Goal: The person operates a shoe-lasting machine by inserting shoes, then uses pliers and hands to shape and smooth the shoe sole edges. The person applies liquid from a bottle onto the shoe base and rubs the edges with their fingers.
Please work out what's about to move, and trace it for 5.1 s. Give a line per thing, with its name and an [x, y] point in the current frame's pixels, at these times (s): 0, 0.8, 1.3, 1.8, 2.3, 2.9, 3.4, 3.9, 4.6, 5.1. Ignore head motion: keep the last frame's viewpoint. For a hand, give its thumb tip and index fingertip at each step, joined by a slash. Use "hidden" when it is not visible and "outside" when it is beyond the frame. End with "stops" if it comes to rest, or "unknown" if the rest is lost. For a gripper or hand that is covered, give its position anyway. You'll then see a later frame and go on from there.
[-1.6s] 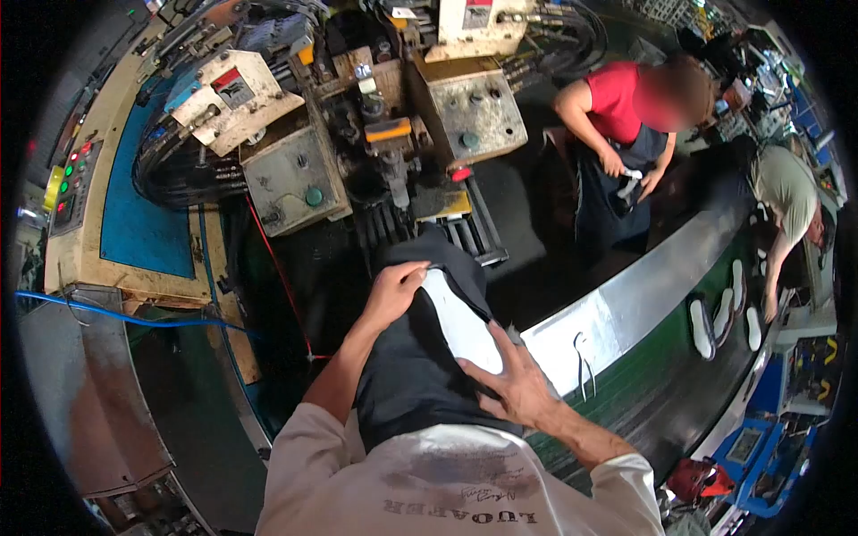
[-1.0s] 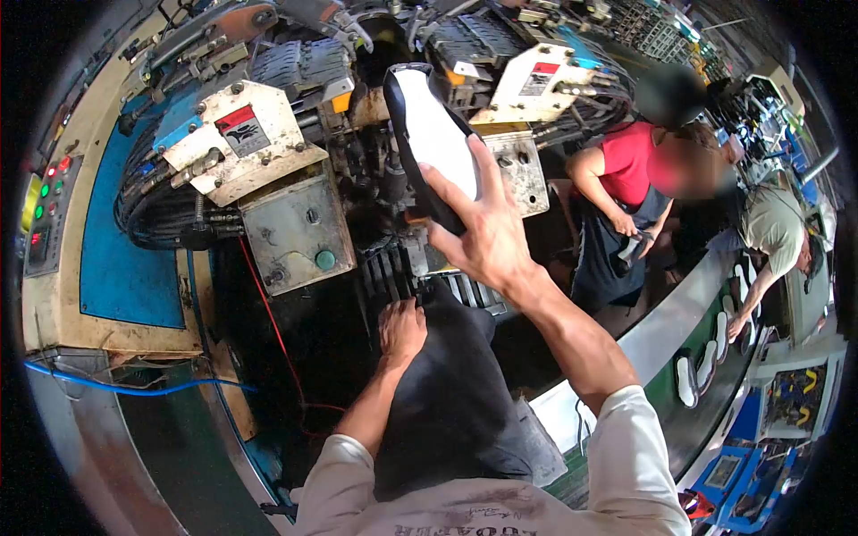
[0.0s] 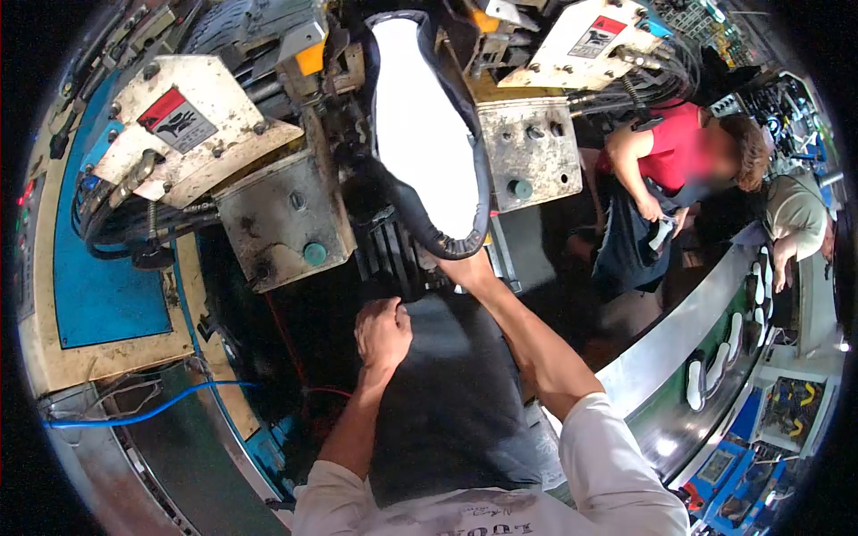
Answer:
black shoe with white insole: [424, 137] [416, 125] [376, 10] outside [400, 14] stops
right hand: [425, 248]/[428, 226] [406, 233]/[386, 156] [364, 73]/[353, 16] [356, 62]/[348, 5] [446, 349]/[450, 319] [420, 334]/[425, 318] [414, 332]/[420, 316] [423, 325]/[426, 308] [428, 318]/[432, 304] [439, 319]/[446, 304]

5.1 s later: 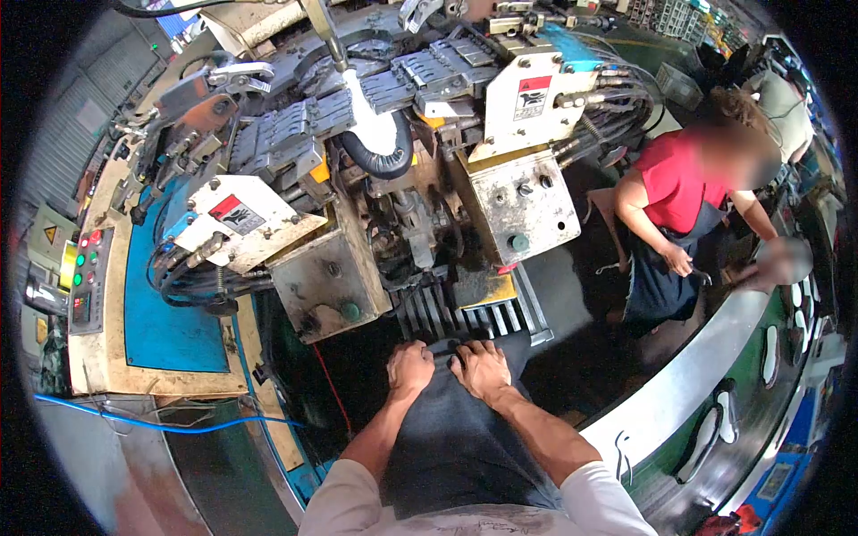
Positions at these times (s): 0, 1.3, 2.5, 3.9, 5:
black shoe with white insole: [374, 129] [406, 201] [482, 499] hidden hidden
left hand: [425, 350]/[422, 347] [386, 166]/[403, 172] [457, 523]/[464, 462] [244, 354]/[248, 340] unknown
right hand: [454, 362]/[461, 349] [485, 361]/[490, 350] [507, 484]/[498, 430] [469, 310]/[465, 306] outside

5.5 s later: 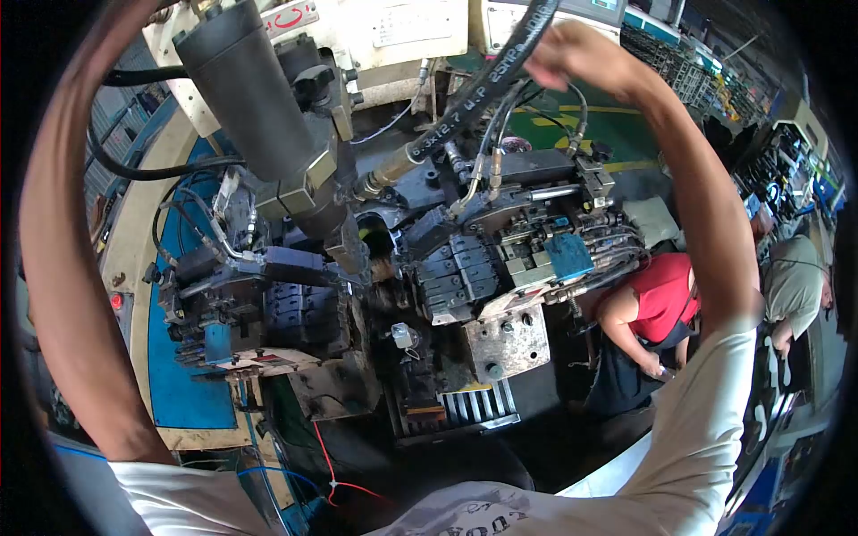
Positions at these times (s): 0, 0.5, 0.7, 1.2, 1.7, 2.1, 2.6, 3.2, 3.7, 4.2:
left hand: outside [237, 53]/[254, 37] [240, 57]/[254, 42] [240, 68]/[248, 55] [241, 73]/[245, 61] [236, 75]/[239, 63] [212, 410]/[199, 396] [262, 397]/[245, 391] [255, 382]/[245, 367] [345, 488]/[347, 474]
right hand: [522, 49]/[543, 75] [506, 154]/[468, 156] [511, 149]/[486, 158] [502, 140]/[482, 145] [493, 154]/[477, 157] [508, 140]/[498, 143] [537, 413]/[533, 403] [450, 527]/[449, 521] outside [608, 529]/[625, 528]

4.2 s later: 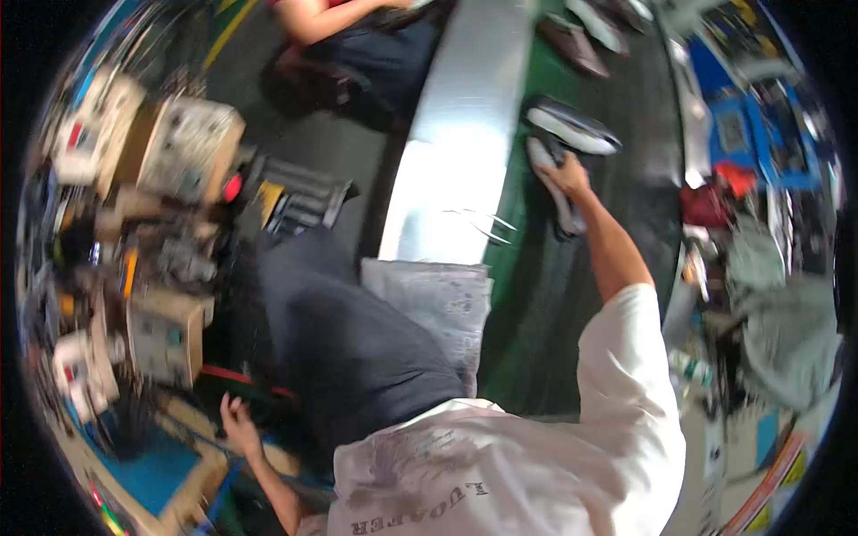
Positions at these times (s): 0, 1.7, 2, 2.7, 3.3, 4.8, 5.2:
black shoe with white insole: [555, 185] [235, 421] [248, 417] [236, 427] [246, 402] [255, 408] [234, 411]
left hand: [239, 406]/[226, 393] [361, 498]/[354, 496] [441, 484]/[447, 476] unknown
right hand: [536, 166]/[564, 153] [222, 403]/[213, 362] [229, 403]/[222, 373] [245, 408]/[227, 369] [255, 381]/[247, 339] [310, 420]/[294, 347] [307, 381]/[263, 335]

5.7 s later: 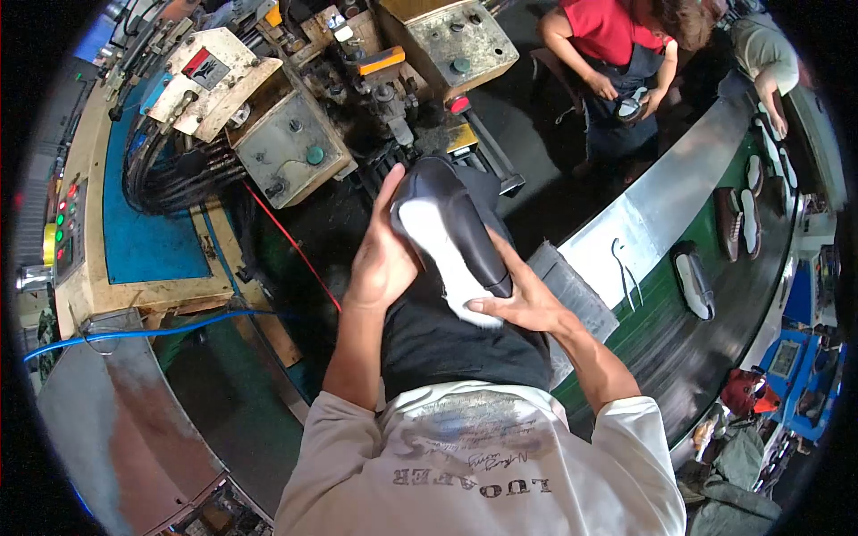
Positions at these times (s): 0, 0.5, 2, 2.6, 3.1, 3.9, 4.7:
black shoe with white insole: [450, 244] [470, 249] [485, 248] [487, 248] [490, 239] [467, 241] [321, 11]
left hand: [372, 234]/[406, 168] [440, 212]/[435, 198] unknown
right hand: [469, 312]/[486, 228] [488, 335]/[467, 280] [495, 319]/[484, 272] [496, 319]/[489, 269] [496, 314]/[490, 262] [485, 315]/[462, 278] [353, 67]/[319, 34]

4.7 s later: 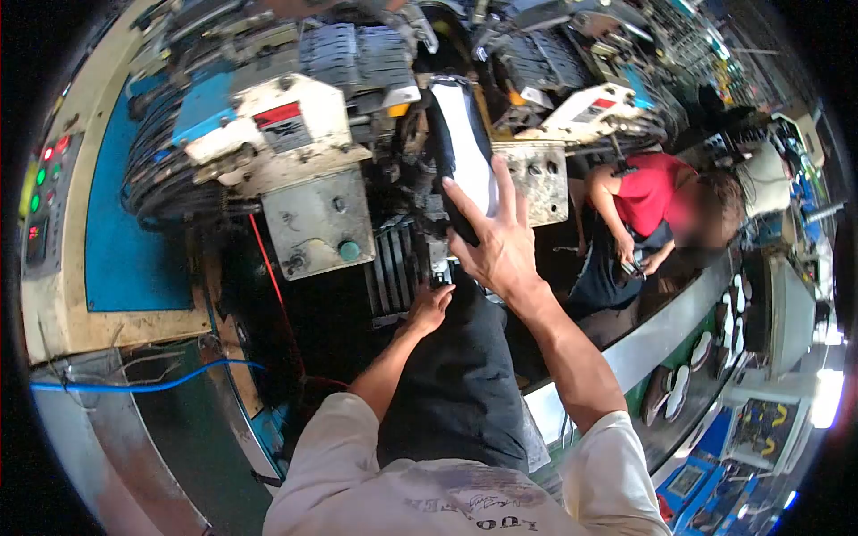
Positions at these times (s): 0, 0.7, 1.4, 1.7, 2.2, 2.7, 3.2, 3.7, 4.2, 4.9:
black shoe with white insole: [464, 154] [466, 139] [456, 56] [458, 86] [460, 145] [460, 145] [460, 145] [460, 145] [460, 145] hidden
black pouch with strap: hidden hidden hidden hidden [362, 507] [356, 496] [350, 496] [342, 498] [332, 492] [331, 491]
left hand: [447, 297]/[451, 287] [416, 355]/[416, 343] [431, 323]/[431, 314] [388, 367]/[386, 357] [348, 506]/[316, 502] [351, 494]/[323, 490] [345, 493]/[315, 485] [336, 490]/[304, 482] [358, 505]/[320, 499] [360, 508]/[319, 500]
right hand: [457, 238]/[446, 184] [449, 204]/[453, 153] [437, 89]/[437, 57] [444, 181]/[437, 140] [457, 344]/[453, 331] [458, 350]/[453, 337] stops

